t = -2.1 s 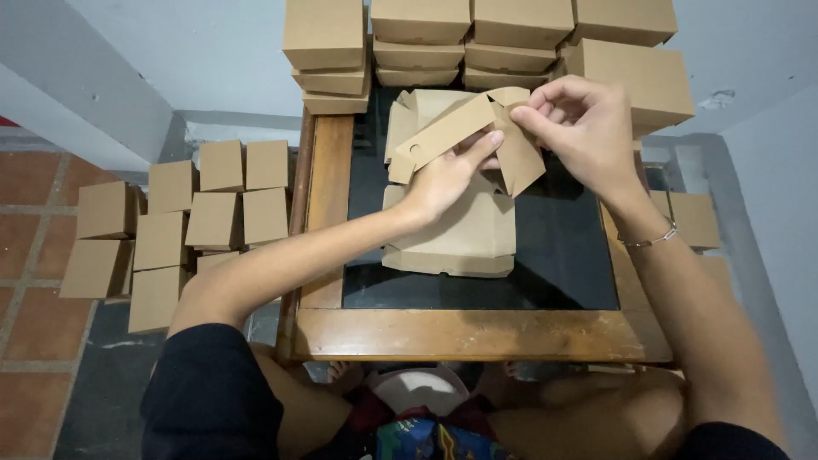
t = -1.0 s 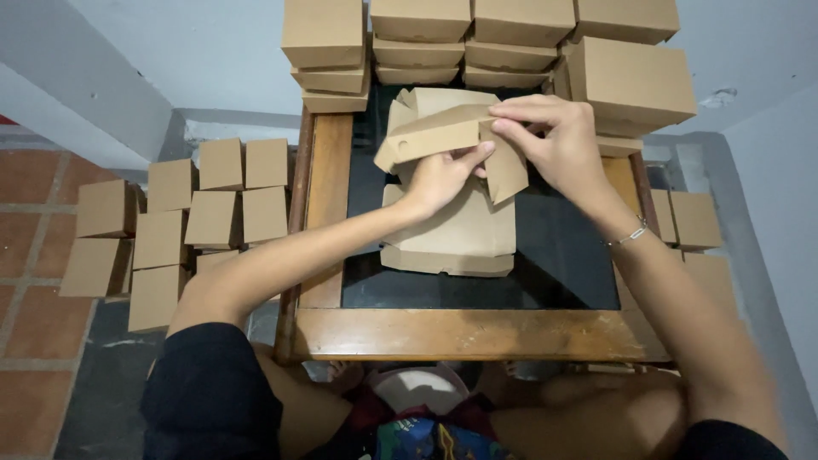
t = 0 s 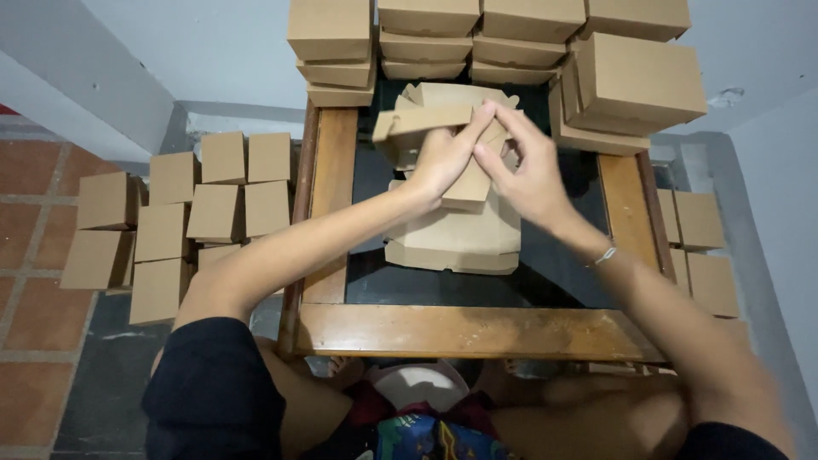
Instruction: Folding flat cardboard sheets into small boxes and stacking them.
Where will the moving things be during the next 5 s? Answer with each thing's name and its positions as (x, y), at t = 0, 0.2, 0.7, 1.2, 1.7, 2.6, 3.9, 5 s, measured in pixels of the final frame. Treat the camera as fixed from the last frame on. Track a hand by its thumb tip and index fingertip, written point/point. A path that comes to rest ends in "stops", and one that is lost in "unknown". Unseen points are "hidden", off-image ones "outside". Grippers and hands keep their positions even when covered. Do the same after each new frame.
partly folded brown cardboard box: (447, 147) (449, 151) (453, 151) (461, 129) (434, 129) (450, 160) (461, 167) (466, 147)
left hand: (499, 108)/(486, 110) (517, 116)/(493, 137) (508, 123)/(500, 114) (470, 169)/(464, 125) (443, 198)/(437, 156) (426, 188)/(432, 181) (431, 180)/(419, 84) (416, 116)/(426, 107)
right hand: (477, 146)/(486, 100) (461, 173)/(496, 102) (446, 211)/(500, 109) (483, 179)/(517, 111) (468, 225)/(490, 153) (471, 226)/(498, 142) (496, 197)/(500, 143) (527, 129)/(520, 111)

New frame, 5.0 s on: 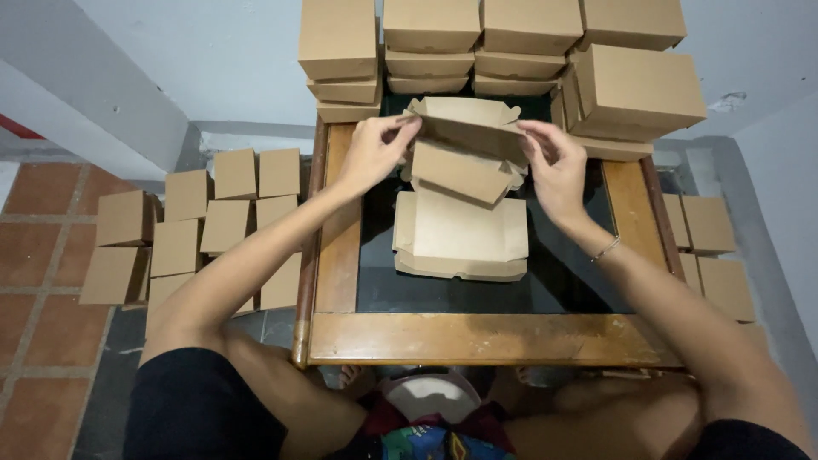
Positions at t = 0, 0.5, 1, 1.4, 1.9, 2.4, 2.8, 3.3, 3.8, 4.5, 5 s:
partly folded brown cardboard box: (467, 156) (478, 143) (485, 158) (471, 150) (454, 166) (424, 152) (420, 153) (421, 161) (420, 161) (424, 163) (428, 171)
left hand: (418, 127)/(427, 119) (408, 105)/(401, 83) (475, 162)/(475, 166) (445, 126)/(455, 136) (459, 132)/(461, 136) (474, 155)/(478, 149) (472, 145)/(471, 140) (473, 147)/(471, 140) (473, 153)/(473, 147) (485, 181)/(482, 136) (503, 221)/(482, 147)
right hand: (526, 137)/(517, 119) (535, 110)/(562, 135) (532, 113)/(527, 106) (526, 123)/(511, 115) (494, 151)/(483, 132) (475, 157)/(486, 144) (486, 143)/(483, 136) (496, 139)/(489, 141) (495, 142)/(491, 147) (501, 134)/(500, 136) (493, 141)/(495, 142)

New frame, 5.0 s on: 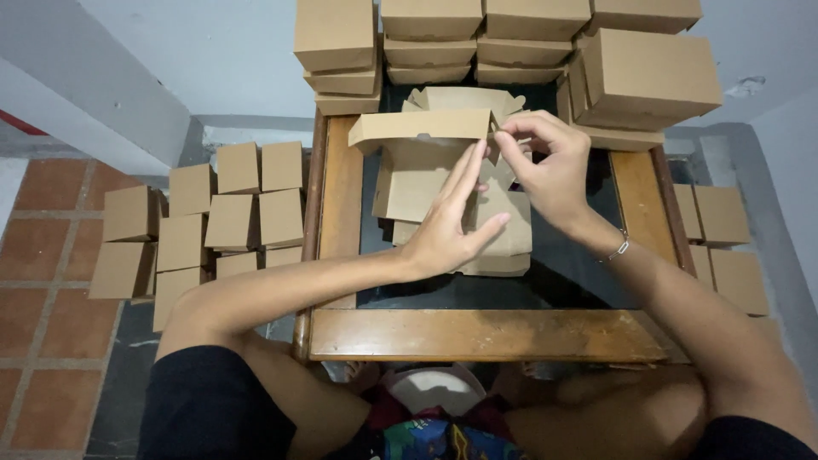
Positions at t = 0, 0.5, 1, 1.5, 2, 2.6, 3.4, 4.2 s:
partly folded brown cardboard box: (428, 164) (427, 165) (428, 164) (414, 154) (397, 119) (451, 146) (459, 153) (460, 153)
left hand: (506, 216)/(485, 138) (500, 210)/(480, 137) (496, 214)/(481, 145) (478, 152)/(471, 130) (486, 142)/(484, 142) (486, 179)/(482, 183) (483, 198)/(484, 182) (485, 203)/(487, 181)
right hand: (496, 132)/(498, 133) (492, 140)/(492, 138) (489, 145)/(489, 143) (481, 158)/(472, 145) (488, 154)/(477, 146) (506, 185)/(508, 190) (493, 182)/(495, 176) (489, 184)/(489, 170)

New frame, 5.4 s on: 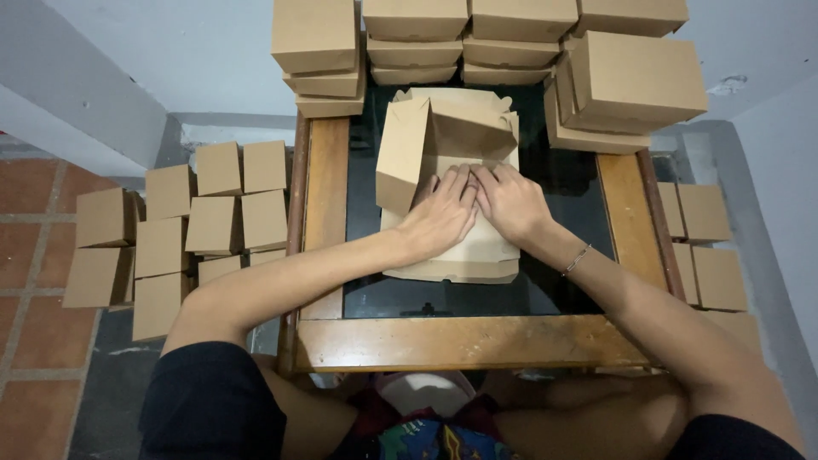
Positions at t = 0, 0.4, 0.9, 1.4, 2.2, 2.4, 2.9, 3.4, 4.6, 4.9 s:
left hand: (477, 210)/(473, 181) (478, 208)/(473, 184) (480, 211)/(473, 185) (479, 211)/(472, 189) (481, 213)/(471, 192) (481, 212)/(471, 191) (490, 214)/(483, 199) (483, 127)/(496, 138) (503, 150)/(503, 136) (516, 160)/(515, 142)
right hand: (475, 186)/(476, 172) (478, 183)/(474, 167) (479, 183)/(474, 165) (477, 185)/(476, 170) (477, 184)/(477, 175) (476, 186)/(475, 175) (515, 136)/(518, 118) (523, 142)/(513, 142) (511, 134)/(508, 121) (499, 137)/(503, 125)

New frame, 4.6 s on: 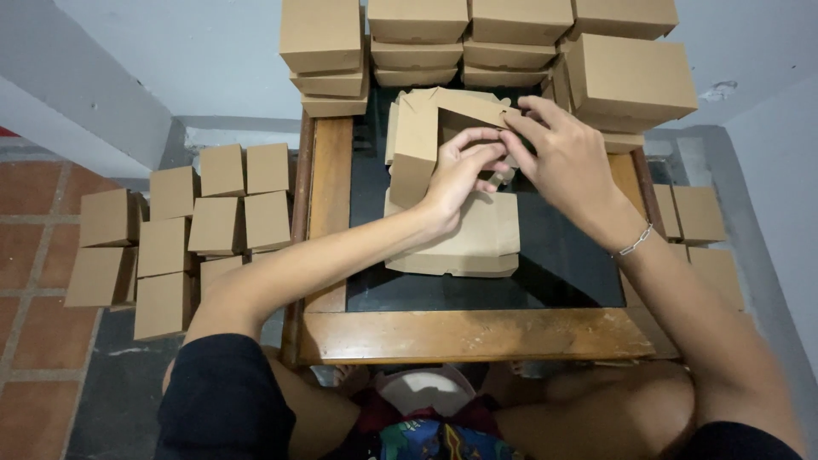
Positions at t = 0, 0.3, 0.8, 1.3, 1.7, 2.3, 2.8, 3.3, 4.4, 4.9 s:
partly folded brown cardboard box: (447, 147) (447, 148) (445, 151) (445, 153) (447, 149) (448, 135) (449, 160) (450, 160) (447, 165) (453, 177)
left hand: (503, 147)/(503, 134) (515, 156)/(514, 140) (508, 140)/(508, 132) (509, 143)/(509, 136) (506, 142)/(505, 135) (506, 145)/(506, 140) (509, 148)/(501, 124) (505, 148)/(506, 123) (539, 192)/(532, 118) (495, 227)/(516, 210)
right hand: (511, 131)/(508, 119) (499, 134)/(503, 122) (509, 123)/(502, 127) (516, 118)/(509, 122) (514, 119)/(508, 125) (509, 133)/(511, 132) (516, 120)/(512, 117) (517, 123)/(516, 119) (522, 109)/(517, 106) (497, 150)/(497, 155)

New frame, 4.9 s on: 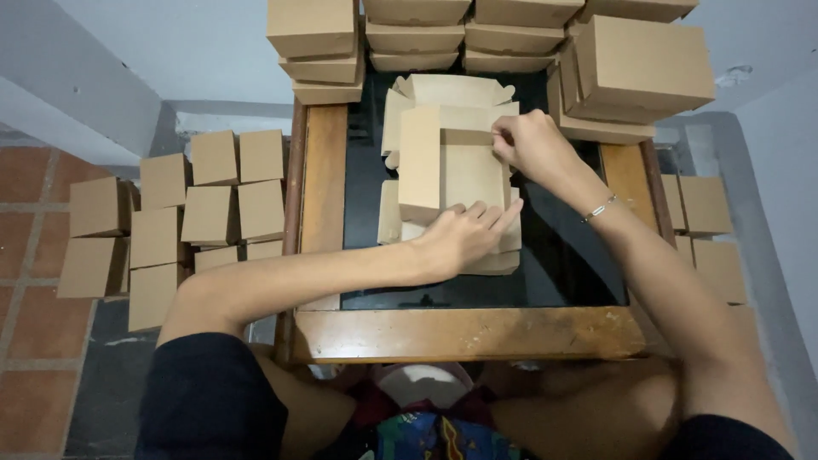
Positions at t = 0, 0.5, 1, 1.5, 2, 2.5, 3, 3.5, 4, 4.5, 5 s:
left hand: (495, 221)/(518, 204) (496, 222)/(497, 219) (494, 228)/(496, 221) (500, 232)/(499, 223) (501, 231)/(498, 222) (499, 234)/(499, 222) (504, 232)/(500, 227) (503, 234)/(501, 229) (507, 232)/(501, 229) (502, 241)/(497, 227) (432, 257)/(458, 143)

